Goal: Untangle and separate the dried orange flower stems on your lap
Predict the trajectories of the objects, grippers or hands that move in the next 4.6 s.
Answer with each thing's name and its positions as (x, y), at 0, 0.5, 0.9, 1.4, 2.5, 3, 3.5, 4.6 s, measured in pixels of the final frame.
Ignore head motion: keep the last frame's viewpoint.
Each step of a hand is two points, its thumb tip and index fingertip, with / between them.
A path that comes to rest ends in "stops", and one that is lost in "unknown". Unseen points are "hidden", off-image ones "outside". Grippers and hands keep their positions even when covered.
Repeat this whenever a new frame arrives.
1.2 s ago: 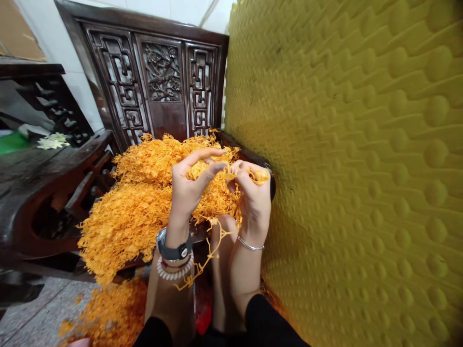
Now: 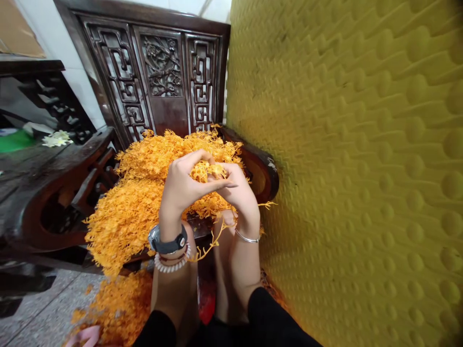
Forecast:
orange flower stem: (223, 227) (216, 229) (242, 213) (245, 209) hidden hidden hidden hidden
handful of orange flower heads: (205, 172) (191, 174) (53, 161) hidden hidden hidden hidden hidden
left hand: (229, 180)/(218, 168) (203, 152)/(210, 171) (25, 142)/(72, 148) (137, 191)/(124, 185) (210, 172)/(201, 163) (214, 172)/(207, 167) (208, 161)/(207, 162) (210, 156)/(213, 159)
right hand: (210, 179)/(220, 183) (205, 177)/(225, 180) (267, 160)/(273, 170) (283, 150)/(285, 163) unknown

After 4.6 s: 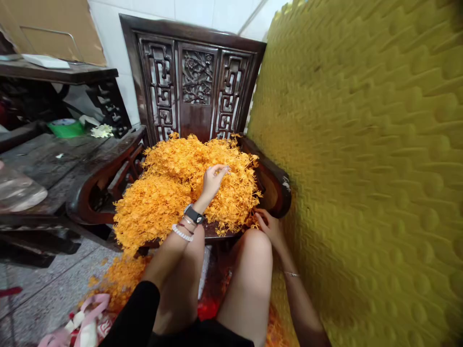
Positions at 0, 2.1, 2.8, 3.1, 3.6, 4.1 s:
orange flower stem: hidden (229, 189) (234, 188) (247, 193) (358, 106) (270, 162)
left hand: (227, 167)/(230, 169) (178, 233)/(189, 244) (229, 194)/(218, 171) unknown
right hand: (257, 214)/(255, 210) (243, 172)/(243, 185) (241, 165)/(240, 178) (275, 148)/(271, 171) outside/(437, 101) (274, 103)/(276, 131)

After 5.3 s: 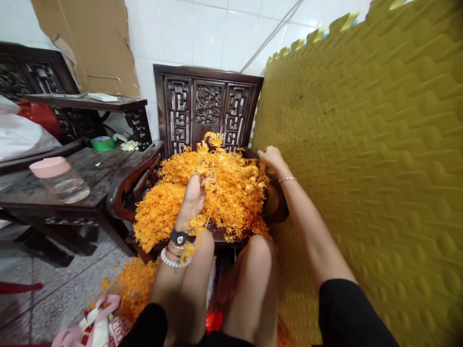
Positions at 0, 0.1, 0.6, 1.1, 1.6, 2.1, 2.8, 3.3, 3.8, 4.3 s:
orange flower stem: (210, 183) (217, 181) (239, 121) (244, 140) (232, 179) (230, 180) (221, 177) (241, 181) (231, 187) (233, 197)
left hand: (204, 167)/(212, 164) (206, 162)/(212, 159) (231, 132)/(238, 127) (235, 144)/(244, 146) (225, 170)/(226, 165) (212, 160)/(213, 160) (212, 156)/(219, 156) (196, 161)/(199, 154) (220, 161)/(224, 166) (224, 158)/(226, 169)
right hand: (259, 147)/(260, 152) (252, 147)/(252, 150) (242, 137)/(241, 134) (251, 139)/(241, 147) (235, 158)/(232, 165) (224, 162)/(231, 171) (225, 163)/(228, 175) (243, 164)/(242, 178) (228, 168)/(233, 180) (241, 159)/(239, 174)

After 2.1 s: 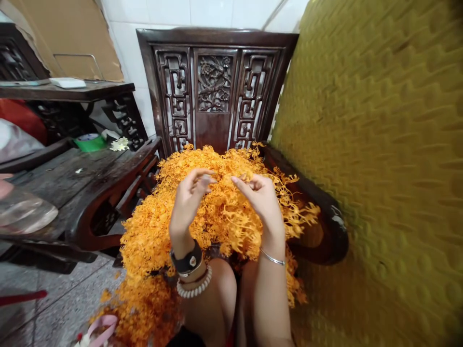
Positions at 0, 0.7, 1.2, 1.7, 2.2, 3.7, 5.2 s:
orange flower stem: (242, 210) (227, 204) (260, 211) (244, 223) (247, 243) (257, 240) (253, 250)
left hand: (210, 178)/(215, 174) (212, 167)/(223, 166) (190, 173)/(192, 164) (225, 175)/(231, 183) (231, 171)/(235, 187) (252, 179)/(245, 201) (213, 172)/(219, 194)
right hand: (232, 178)/(244, 191) (233, 182)/(238, 202) (265, 182)/(263, 204) (238, 189)/(247, 210) (262, 177)/(258, 201) (269, 180)/(267, 205) (308, 181)/(291, 206)

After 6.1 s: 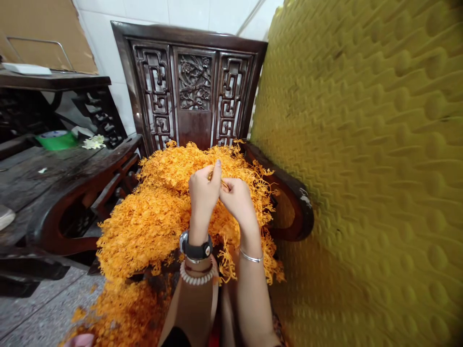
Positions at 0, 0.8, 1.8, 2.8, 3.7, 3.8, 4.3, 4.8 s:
orange flower stem: (229, 236) (235, 250) (245, 237) (241, 213) (254, 213) (254, 216) (258, 225) (258, 230)
left hand: (220, 162)/(212, 184) (224, 158)/(225, 179) (197, 158)/(204, 174) (240, 172)/(234, 191) (276, 196)/(260, 197) (271, 193)/(259, 198) (273, 200)/(264, 220) (260, 202)/(247, 226)
right hand: (217, 185)/(227, 195) (224, 187)/(243, 204) (288, 166)/(263, 160) (279, 168)/(271, 152) (291, 169)/(284, 151) (289, 167)/(279, 151) (287, 168)/(279, 157) (282, 162)/(256, 155)

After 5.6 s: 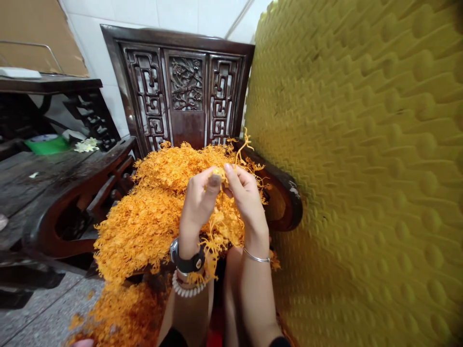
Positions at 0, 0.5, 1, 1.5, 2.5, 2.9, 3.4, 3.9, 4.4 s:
orange flower stem: (221, 217) (251, 235) (254, 234) (233, 217) (255, 231) (255, 222) (249, 215) (248, 211) (235, 188)
handful of orange flower heads: (217, 176) (216, 180) (215, 183) (213, 183) (208, 184) (213, 183) hidden hidden hidden
left hand: (221, 172)/(220, 189) (231, 169)/(229, 193) (213, 160)/(224, 160) (241, 174)/(236, 184) (211, 162)/(218, 153) (217, 165)/(218, 169) (241, 178)/(242, 185) (253, 191)/(247, 194) (228, 165)/(225, 177)
right hand: (227, 164)/(231, 185) (247, 158)/(250, 186) (269, 153)/(259, 180) (248, 158)/(253, 185) (282, 153)/(263, 180) (293, 157)/(271, 176) (299, 162)/(280, 178) (302, 161)/(280, 174) (231, 169)/(231, 183)

